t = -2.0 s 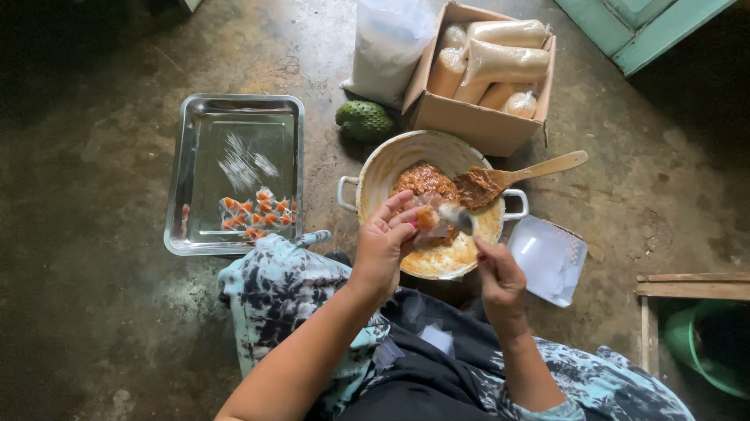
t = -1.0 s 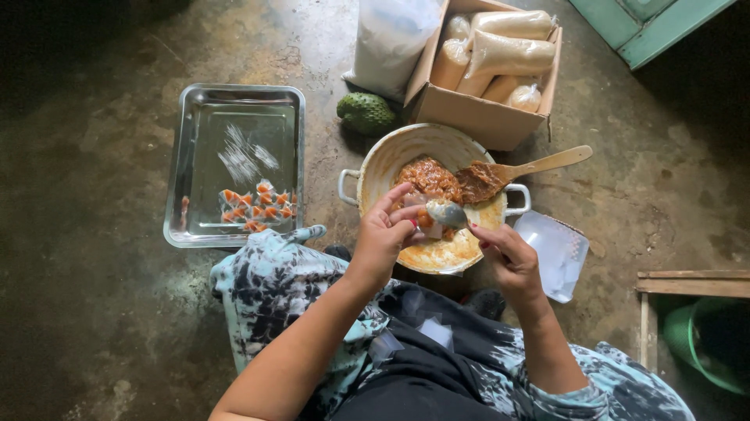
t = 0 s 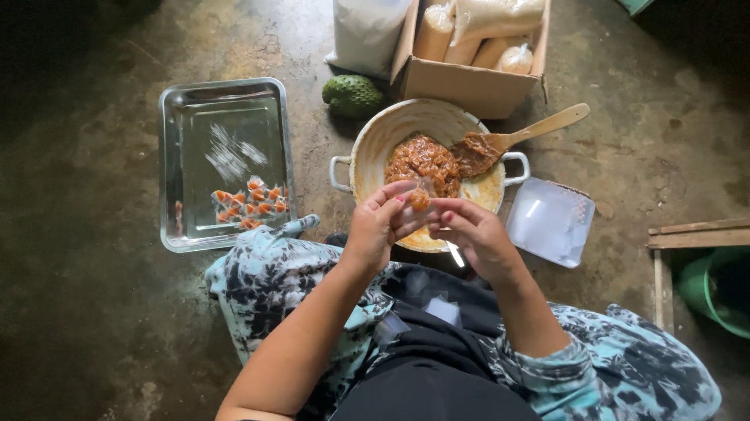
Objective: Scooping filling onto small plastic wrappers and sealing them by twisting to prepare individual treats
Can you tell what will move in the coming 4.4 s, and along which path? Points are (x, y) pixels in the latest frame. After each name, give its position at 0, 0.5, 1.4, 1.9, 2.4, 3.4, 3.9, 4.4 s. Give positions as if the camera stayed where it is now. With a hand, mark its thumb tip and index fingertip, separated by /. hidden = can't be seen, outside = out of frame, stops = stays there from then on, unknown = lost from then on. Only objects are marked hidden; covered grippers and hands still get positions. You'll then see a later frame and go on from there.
clear plastic treat wrapper: (418, 202) (432, 223) (459, 223) (486, 231) (491, 239) (475, 237) (478, 245) (470, 223)
left hand: (404, 199)/(410, 184) (416, 211)/(422, 207) (462, 228)/(465, 205) (478, 238)/(480, 215) (479, 240)/(485, 222) (469, 222)/(480, 203) (471, 227)/(477, 230) (460, 213)/(463, 199)
right hand: (444, 215)/(436, 200) (457, 233)/(439, 214) (476, 242)/(482, 239) (506, 240)/(516, 212) (515, 233)/(470, 187) (494, 234)/(487, 233) (492, 229)/(489, 239) (474, 232)/(477, 206)

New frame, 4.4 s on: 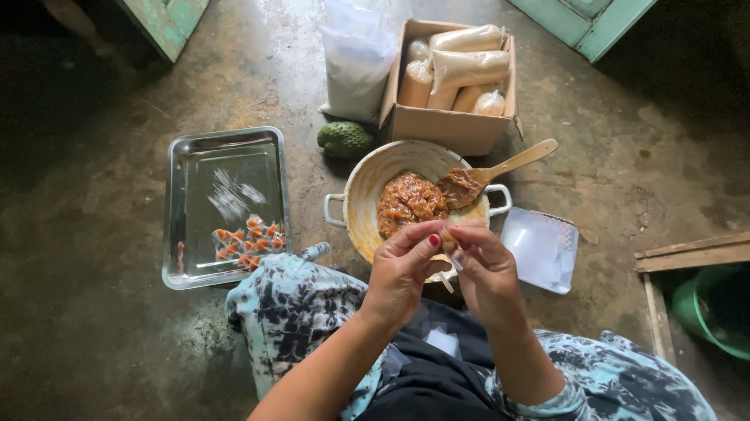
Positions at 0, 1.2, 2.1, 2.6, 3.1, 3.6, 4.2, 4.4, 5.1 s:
clear plastic treat wrapper: (449, 246) (453, 244) (453, 244) (452, 242) (432, 230) (430, 235) (436, 246) (435, 238) (451, 249)
left hand: (438, 237)/(441, 225) (444, 247)/(447, 237) (446, 251)/(445, 238) (446, 249)/(447, 239) (424, 233)/(425, 220) (420, 235)/(419, 215) (426, 241)/(427, 216) (422, 234)/(428, 224) (443, 253)/(444, 241)
right hand: (453, 254)/(454, 230) (463, 251)/(458, 241) (461, 250)/(456, 247) (462, 250)/(455, 246) (439, 235)/(441, 222) (433, 236)/(435, 236) (442, 236)/(443, 233) (448, 228)/(446, 231) (461, 250)/(456, 248)

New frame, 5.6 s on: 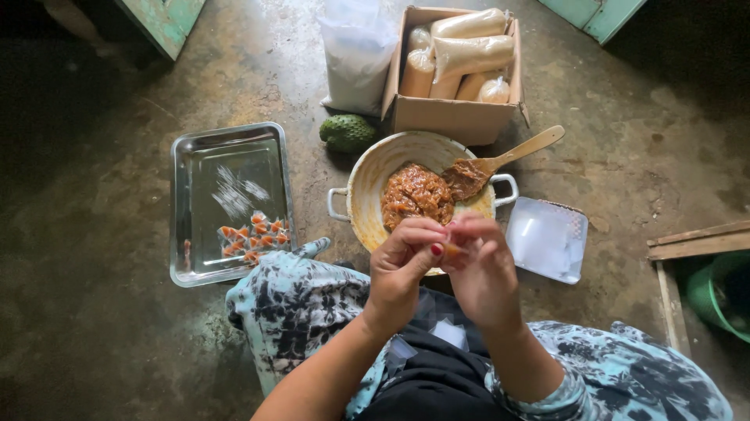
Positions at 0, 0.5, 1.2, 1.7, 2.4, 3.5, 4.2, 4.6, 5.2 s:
small metal spoon: (443, 267) (443, 267) (443, 267) (443, 267) (443, 267) (443, 267) (443, 267) (432, 247) (437, 237)
clear plastic treat wrapper: (451, 249) (449, 248) (447, 248) (203, 227) hidden (217, 233) stops
clear plastic treat wrapper: hidden hidden hidden hidden hidden (436, 329) (430, 285) (296, 234) (305, 223)
left hand: (438, 244)/(441, 235) (442, 253)/(443, 239) (443, 252)/(441, 242) (183, 238)/(183, 225) (221, 246)/(228, 221) (425, 334)/(426, 316) (420, 274)/(424, 276) (291, 209)/(289, 204) (302, 202)/(303, 198)
right hand: (488, 240)/(462, 228) (455, 250)/(452, 244) (456, 247)/(451, 242) (510, 272)/(504, 263) (445, 338)/(441, 317) (441, 328)/(434, 322) (446, 280)/(455, 273) (441, 267)/(439, 259) (443, 248)/(443, 251)

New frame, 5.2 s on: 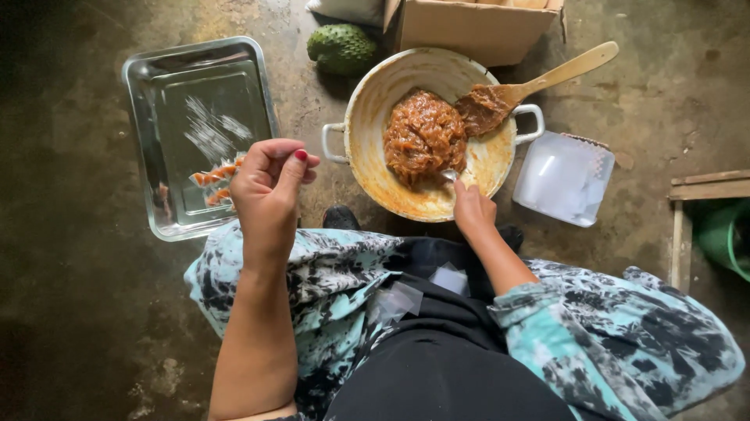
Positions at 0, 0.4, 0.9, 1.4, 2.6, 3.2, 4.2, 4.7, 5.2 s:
small metal spoon: (452, 178) (451, 181) (445, 189) (450, 188) (449, 191) (452, 185) (438, 195) (449, 185) (438, 198)
clear plastic treat wrapper: (307, 178) (314, 174) (315, 169) (327, 174) (332, 177) (333, 182) (333, 165) (342, 168) (353, 166)
left hand: (301, 150)/(301, 145) (306, 147)/(305, 143) (302, 146)/(302, 142) (317, 153)/(317, 148) (320, 155)/(321, 150) (318, 163)/(298, 130) (322, 161)/(328, 140) (333, 165)/(343, 145) (341, 167)/(352, 148)
right hand: (458, 189)/(457, 192) (455, 190)/(456, 195) (452, 191)/(452, 199) (456, 190)/(456, 199) (461, 193)/(452, 195) (460, 192)/(453, 198) (448, 201)/(441, 203) (458, 196)/(448, 190) (447, 201)/(440, 198)

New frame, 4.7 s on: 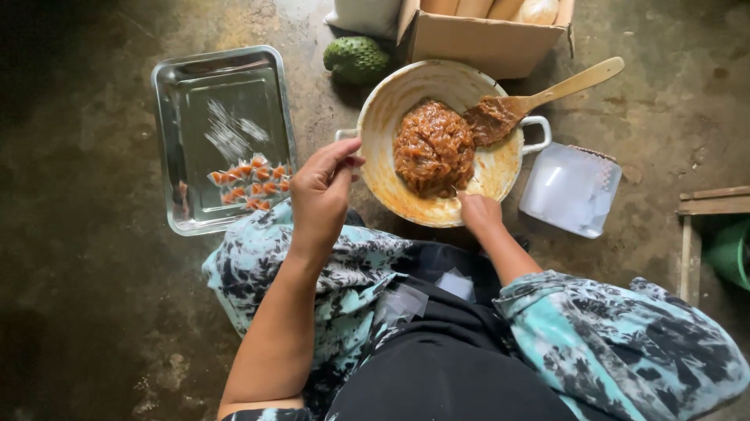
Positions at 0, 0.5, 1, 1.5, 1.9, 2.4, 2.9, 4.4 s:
small metal spoon: (457, 192) (446, 204) (459, 192) (448, 197) (445, 197) (444, 202) (477, 165) (466, 185)
clear plastic treat wrapper: (357, 164) (368, 162) (373, 165) (366, 160) (368, 159) (373, 160) (416, 163) (439, 160)
left hand: (350, 161)/(360, 142) (356, 163)/(368, 145) (359, 164)/(372, 145) (353, 162)/(365, 143) (356, 162)/(368, 142) (363, 166)/(372, 143) (399, 173)/(408, 142) (435, 185)/(426, 131)
right hand: (466, 202)/(456, 197) (455, 207)/(448, 204) (473, 196)/(464, 195) (457, 210)/(455, 209) (456, 211)/(450, 205) (455, 211)/(450, 209) (490, 194)/(479, 176) (473, 203)/(467, 197)

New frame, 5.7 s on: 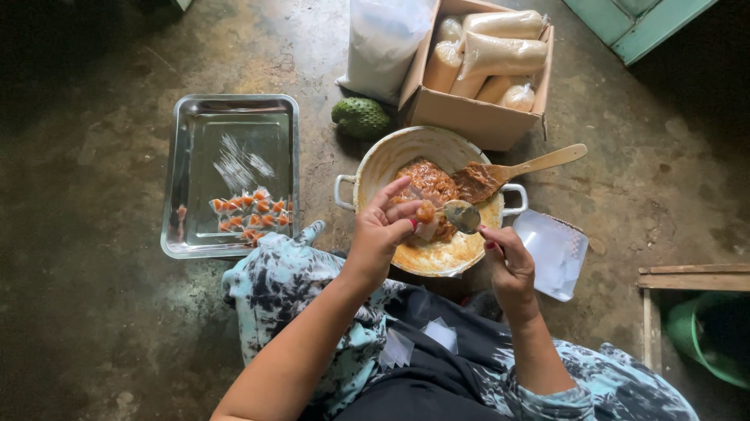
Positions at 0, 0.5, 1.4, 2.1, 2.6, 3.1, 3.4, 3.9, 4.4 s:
small metal spoon: (476, 227) (475, 214) hidden (463, 264) (463, 264) (463, 264) hidden hidden hidden
clear plastic treat wrapper: (423, 218) (430, 220) (430, 213) (444, 245) (452, 232) (449, 242) (469, 259) (466, 265) (457, 243)
left hand: (411, 226)/(405, 179) (418, 232)/(416, 183) (413, 214)/(415, 197) (432, 231)/(435, 227) (456, 253)/(457, 216) (454, 250)/(452, 224) (459, 267)/(464, 242) (461, 271)/(467, 246) (454, 255)/(454, 226)
right hand: (486, 242)/(481, 226) (487, 230)/(483, 213) (456, 229)/(449, 215) (467, 249)/(451, 228) (472, 247)/(465, 205) (466, 251)/(474, 247) (484, 270)/(484, 228) (492, 259)/(449, 212) (488, 257)/(483, 225)

